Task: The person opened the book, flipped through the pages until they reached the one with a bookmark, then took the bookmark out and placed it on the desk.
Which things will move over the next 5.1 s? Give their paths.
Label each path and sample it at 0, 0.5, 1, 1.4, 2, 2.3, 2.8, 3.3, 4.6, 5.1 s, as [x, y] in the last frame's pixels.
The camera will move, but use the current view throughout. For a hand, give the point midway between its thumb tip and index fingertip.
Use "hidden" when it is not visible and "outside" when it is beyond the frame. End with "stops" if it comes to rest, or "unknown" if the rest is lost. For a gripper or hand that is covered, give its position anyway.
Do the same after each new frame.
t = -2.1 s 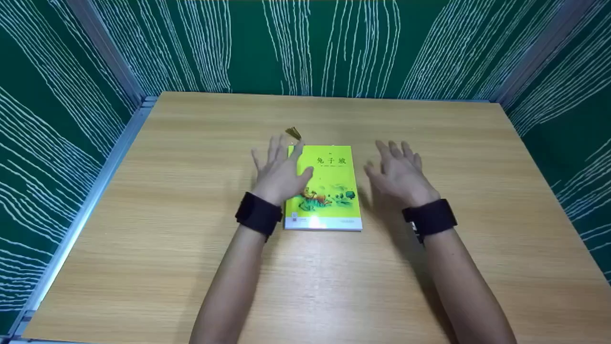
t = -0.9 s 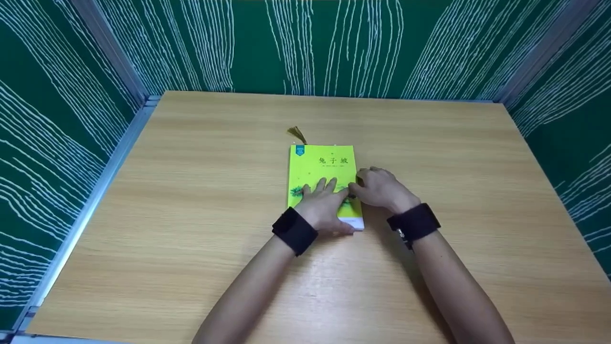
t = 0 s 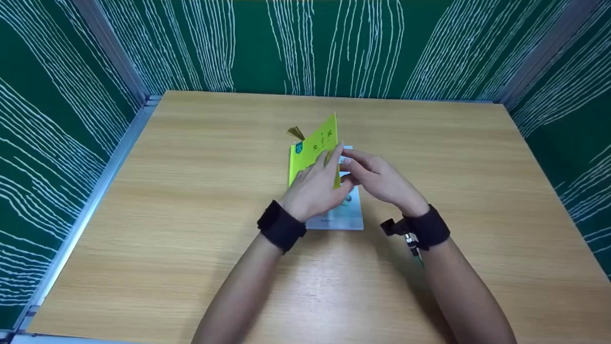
yellow-green illustrated book: [323, 183] [320, 184] [299, 180] [296, 180] [296, 180] [296, 180] [295, 179] [295, 179] [301, 181] [301, 180]
left hand: [359, 159] [312, 155] [270, 160] [263, 160] [257, 170] [266, 175] [271, 173] [289, 174] [298, 175] [298, 160]
right hand: [352, 154] [328, 175] [345, 185] [345, 197] [355, 188] unknown

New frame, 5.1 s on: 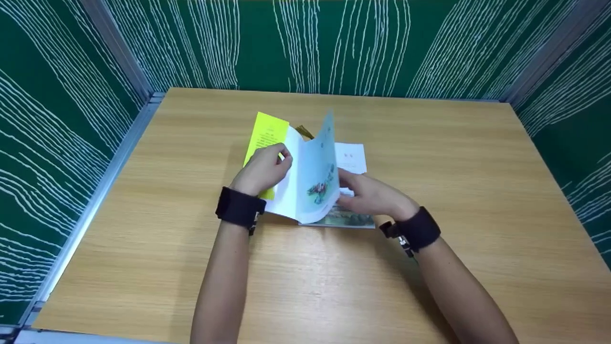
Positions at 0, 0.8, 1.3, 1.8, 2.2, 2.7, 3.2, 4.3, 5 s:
left hand: [303, 158] [288, 152] [280, 169] [284, 172] [291, 169] [298, 177] [302, 177] [289, 145] [302, 166]
right hand: [338, 181] [311, 209] [313, 211] [356, 203] [361, 203] [363, 205] [371, 179] [315, 199] [304, 212]

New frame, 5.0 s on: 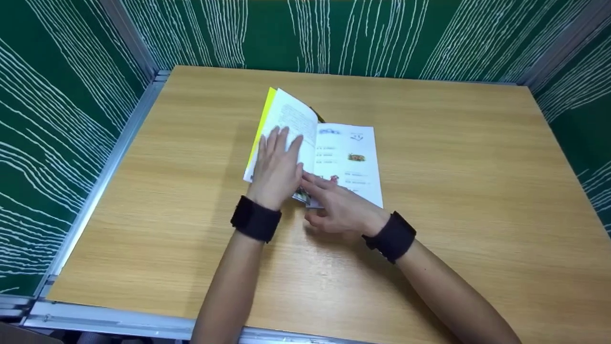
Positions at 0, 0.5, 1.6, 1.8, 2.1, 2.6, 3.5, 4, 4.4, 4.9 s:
left hand: [312, 148] [309, 161] [311, 161] [310, 161] [310, 161] [311, 161] [302, 136] [282, 121] [308, 140] [311, 163]
right hand: [312, 195] [313, 198] [366, 187] [366, 189] [367, 188] [381, 170] [334, 176] [315, 192] stops

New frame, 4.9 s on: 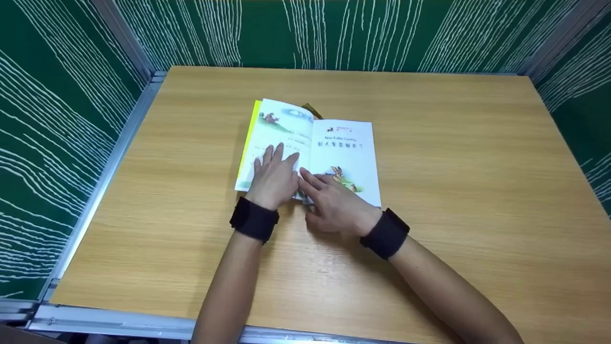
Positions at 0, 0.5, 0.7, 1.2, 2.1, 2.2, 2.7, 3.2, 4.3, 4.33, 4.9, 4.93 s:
left hand: [309, 161] [311, 164] [311, 164] [312, 163] [314, 165] [314, 164] [315, 164] [314, 164] [290, 120] [289, 120] [311, 151] [311, 152]
right hand: [314, 193] [333, 182] [356, 161] [381, 165] [375, 184] [376, 183] [380, 180] [386, 168] [320, 190] [319, 191] stops

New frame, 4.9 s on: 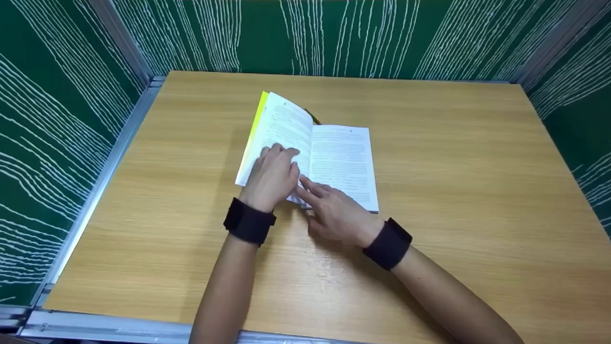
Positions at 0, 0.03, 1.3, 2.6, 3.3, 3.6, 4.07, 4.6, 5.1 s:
left hand: [308, 155] [308, 157] [304, 167] [304, 168] [304, 168] [304, 168] [304, 168] [298, 162] [286, 148]
right hand: [313, 198] [313, 199] [370, 159] [365, 190] [379, 166] [375, 158] [365, 149] [328, 186] [316, 204]

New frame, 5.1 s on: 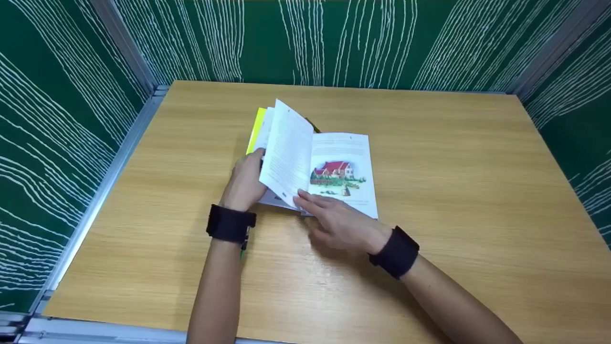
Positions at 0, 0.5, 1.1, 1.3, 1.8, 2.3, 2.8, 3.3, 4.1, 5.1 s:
left hand: [287, 156] [276, 146] [304, 175] [306, 177] [305, 178] [305, 179] [305, 178] [305, 178] [305, 176] [287, 147]
right hand: [316, 212] [314, 213] [314, 212] [313, 213] [328, 199] [361, 194] [363, 196] [367, 189] [346, 171] [314, 208]

